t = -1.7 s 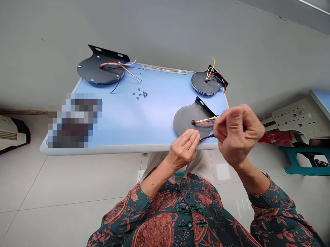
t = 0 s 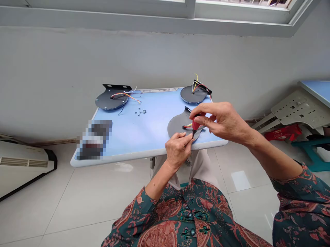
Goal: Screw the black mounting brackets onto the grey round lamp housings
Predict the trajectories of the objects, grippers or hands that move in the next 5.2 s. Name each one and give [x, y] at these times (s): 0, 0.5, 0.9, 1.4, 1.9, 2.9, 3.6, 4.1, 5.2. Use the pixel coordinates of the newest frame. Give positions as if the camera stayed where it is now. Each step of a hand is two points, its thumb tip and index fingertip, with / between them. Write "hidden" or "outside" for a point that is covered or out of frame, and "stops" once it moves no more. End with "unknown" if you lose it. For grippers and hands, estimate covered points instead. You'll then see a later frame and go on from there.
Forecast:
red-handled screwdriver: [196, 124] [194, 123] [192, 122] [201, 119] [218, 118] [206, 147] [211, 124] [210, 125] [213, 130]
small screw: hidden hidden hidden hidden [141, 115] hidden [196, 123] stops
left hand: [192, 138]/[193, 136] [192, 137]/[190, 140] [192, 138]/[190, 141] [191, 138]/[192, 133] [138, 115]/[139, 115] [194, 122]/[197, 125] [193, 122]/[196, 124] [193, 123]/[196, 126] [193, 124]/[196, 127]
right hand: [194, 117]/[192, 120] [198, 120]/[192, 120] [193, 123]/[188, 119] [197, 120]/[196, 119] [219, 110]/[216, 111] [203, 145]/[199, 146] [201, 124]/[202, 128] [201, 127]/[206, 127] [200, 129]/[203, 133]

